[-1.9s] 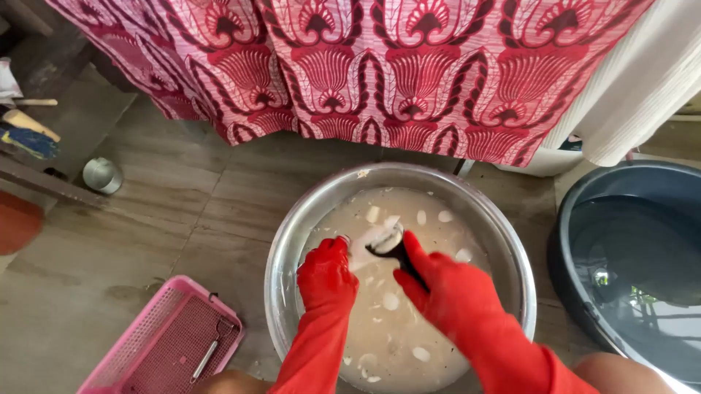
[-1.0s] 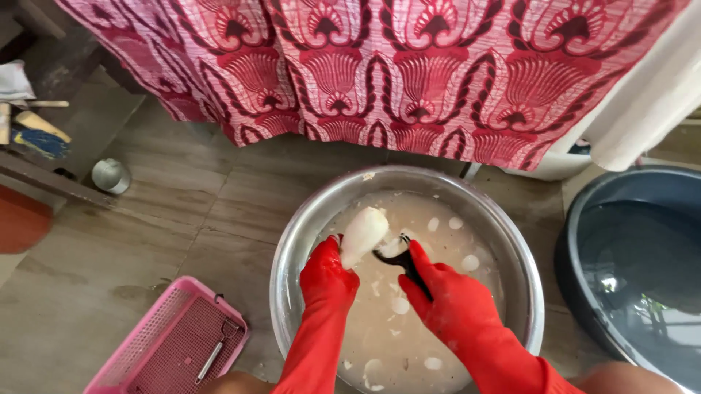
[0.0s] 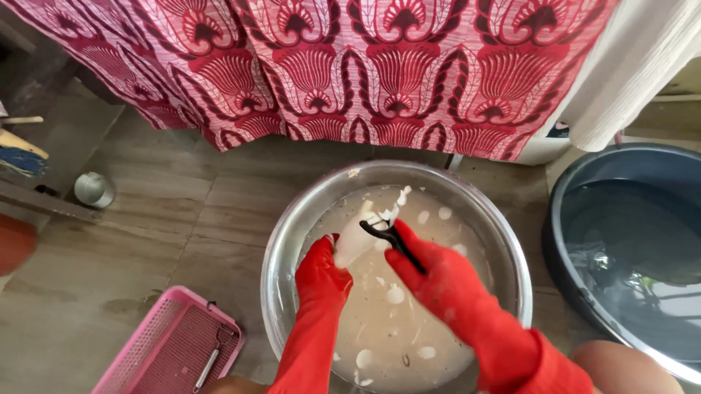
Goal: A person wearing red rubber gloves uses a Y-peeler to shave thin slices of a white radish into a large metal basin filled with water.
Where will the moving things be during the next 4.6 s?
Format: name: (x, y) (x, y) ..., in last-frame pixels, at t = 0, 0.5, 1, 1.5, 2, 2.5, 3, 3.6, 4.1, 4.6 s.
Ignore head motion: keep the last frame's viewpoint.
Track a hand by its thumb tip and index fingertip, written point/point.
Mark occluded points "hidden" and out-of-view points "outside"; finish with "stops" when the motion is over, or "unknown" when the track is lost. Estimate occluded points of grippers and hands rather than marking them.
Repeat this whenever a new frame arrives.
peeled white radish: (355, 238) (324, 228) (322, 238) (324, 241) (316, 234) (313, 228) (325, 227) (310, 223) (311, 215) (304, 214)
black Y-peeler: (392, 239) (378, 272) (365, 258) (357, 267) (351, 276) (358, 276) (359, 271) (359, 280) (359, 261) (358, 254)
left hand: (335, 274)/(343, 246) (348, 261)/(339, 239) (308, 233)/(337, 220) (316, 230)/(328, 222) (302, 228)/(327, 220) (300, 232)/(326, 211) (320, 229)/(349, 226) (296, 221)/(312, 205) (310, 214)/(321, 204) (304, 214)/(327, 214)
right hand: (393, 256)/(396, 224) (380, 293)/(383, 254) (374, 279)/(367, 242) (360, 292)/(365, 246) (355, 305)/(355, 254) (361, 303)/(362, 254) (355, 298)/(361, 243) (364, 311)/(364, 258) (360, 291)/(363, 239) (362, 283)/(362, 230)

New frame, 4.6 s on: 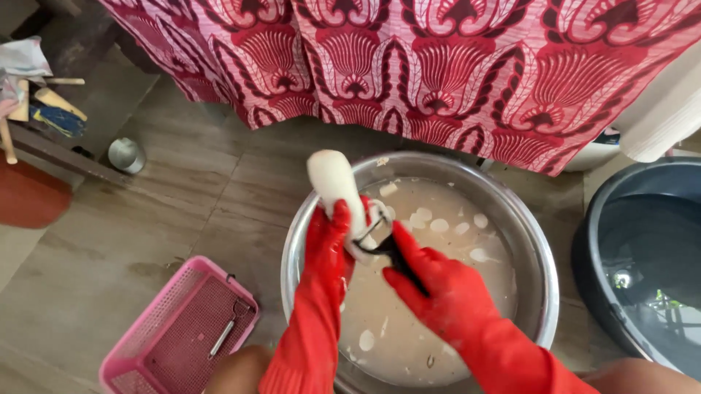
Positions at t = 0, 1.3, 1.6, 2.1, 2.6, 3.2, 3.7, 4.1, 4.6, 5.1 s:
peeled white radish: (342, 202) (319, 207) (307, 213) (343, 214) (335, 208) (352, 212) (355, 211) (350, 210) (358, 214) (347, 216)
black Y-peeler: (389, 247) (376, 255) (392, 259) (385, 260) (382, 281) (394, 247) (392, 265) (391, 273) (395, 247) (397, 272)
left hand: (344, 202)/(364, 205) (326, 202)/(314, 189) (303, 203)/(305, 194) (317, 206)/(352, 189) (310, 199)/(353, 197) (331, 200)/(362, 183) (330, 196)/(360, 181) (339, 208)/(353, 190) (350, 201)/(370, 179) (334, 201)/(360, 182)
right hand: (391, 278)/(395, 224) (379, 280)/(384, 234) (394, 283)/(399, 238) (385, 286)/(388, 236) (385, 308)/(383, 255) (392, 273)/(391, 219) (394, 290)/(393, 237) (392, 297)/(392, 243) (395, 276)/(398, 225) (399, 295)/(394, 244)

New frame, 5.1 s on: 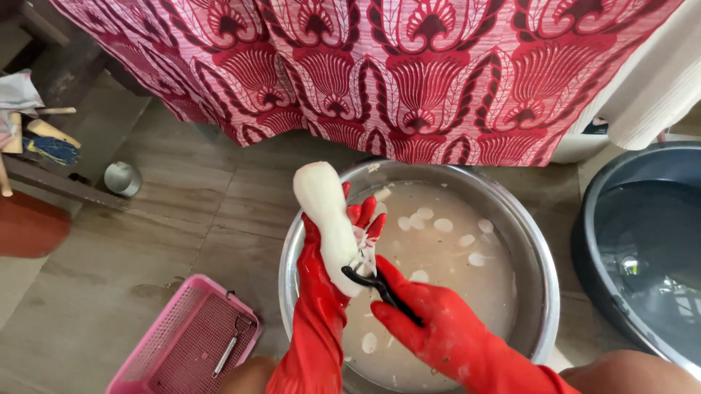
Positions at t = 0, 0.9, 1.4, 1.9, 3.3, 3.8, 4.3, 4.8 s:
peeled white radish: (332, 228) (321, 216) (333, 206) (354, 200) (384, 227) (375, 274) hidden hidden
black Y-peeler: (378, 283) (380, 290) (390, 288) (411, 304) (425, 249) (396, 277) (479, 252) (514, 259)
left hand: (318, 214)/(342, 193) (297, 200)/(332, 179) (312, 183)/(345, 169) (344, 190)/(364, 178) (392, 221)/(395, 205) (365, 223)/(367, 222) (369, 286)/(351, 276) (398, 340)/(398, 335)
right hand: (380, 307)/(375, 255) (386, 317)/(382, 263) (397, 316)/(392, 264) (417, 323)/(415, 281) (426, 276)/(428, 235) (400, 304)/(398, 264) (476, 273)/(486, 241) (512, 285)/(516, 238)

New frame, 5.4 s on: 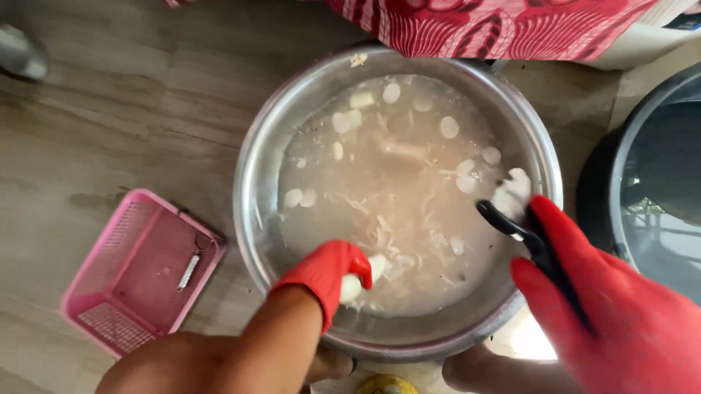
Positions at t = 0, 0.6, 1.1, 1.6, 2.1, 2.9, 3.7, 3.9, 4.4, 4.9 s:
peeled white radish: (359, 279) (368, 289) (386, 208) (355, 209) (325, 189) (303, 194) (311, 189) (311, 190) (314, 195) (297, 213)
black Y-peeler: (531, 239) (425, 247) (430, 215) (399, 218) (385, 256) (393, 304) (377, 301) stops
yellow-handled metal peeler: hidden hidden hidden hidden hidden hidden hidden (437, 237) (432, 231) (400, 228)
left hand: (380, 264)/(376, 259) (389, 294)/(401, 263) (424, 268)/(391, 171) (333, 172)/(360, 147) (305, 168)/(320, 126) (328, 200)/(311, 154) (337, 194)/(325, 162) (341, 204)/(322, 165) (345, 203)/(324, 160) (227, 182)/(301, 132)
right hand: (525, 273)/(539, 197) (418, 248)/(410, 225) (427, 224)/(419, 194) (395, 238)/(396, 184) (393, 278)/(396, 211) (395, 289)/(408, 290) (428, 297)/(427, 289) (436, 259)/(447, 240) (425, 237)/(435, 237) (421, 262)/(423, 231)

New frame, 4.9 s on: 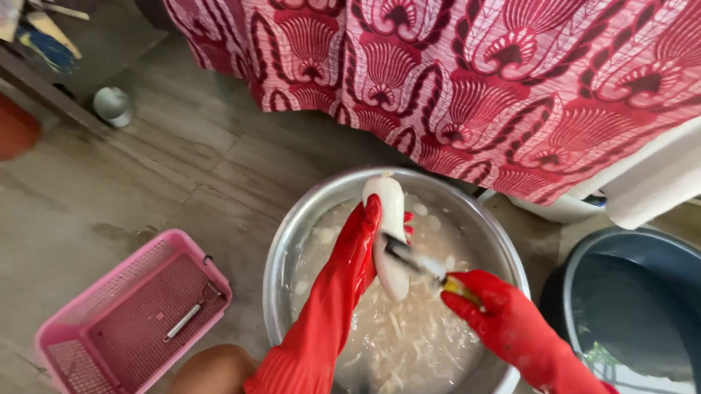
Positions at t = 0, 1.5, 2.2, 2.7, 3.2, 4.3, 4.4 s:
peeled white radish: (389, 236) (389, 253) (378, 251) (385, 265) (403, 290) (419, 265) (417, 261)
yellow-handled metal peeler: (435, 275) (437, 291) (458, 280) (445, 278) (460, 235) (454, 229) (454, 230)
left hand: (373, 201)/(391, 193) (393, 213)/(395, 186) (370, 204)/(379, 184) (379, 209)/(406, 215) (418, 238)/(430, 240) (422, 302)/(435, 232) (417, 296)/(429, 233)
right hand: (450, 300)/(450, 281) (449, 314)/(444, 291) (470, 303)/(467, 279) (455, 300)/(452, 266) (461, 267)/(471, 238) (454, 249)/(463, 242) (456, 248)/(461, 244)

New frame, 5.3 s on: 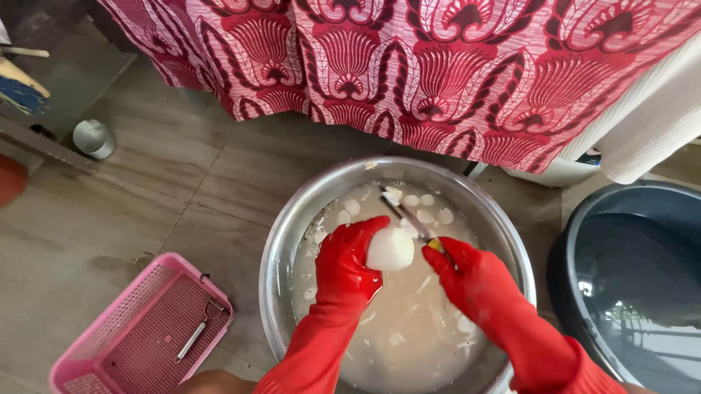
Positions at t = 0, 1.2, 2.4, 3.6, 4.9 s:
peeled white radish: (389, 250) (357, 278) (359, 267) (400, 299) (388, 278)
yellow-handled metal peeler: (423, 232) (425, 279) (461, 261) (438, 258) (409, 265)
left hand: (377, 264)/(382, 220) (364, 298)/(355, 280) (353, 294)/(351, 275) (414, 326)/(408, 305) (402, 307)/(390, 270)
right hand: (430, 259)/(438, 248) (432, 301)/(432, 298) (454, 279)/(462, 280) (433, 271)/(450, 251) (414, 290)/(419, 271)

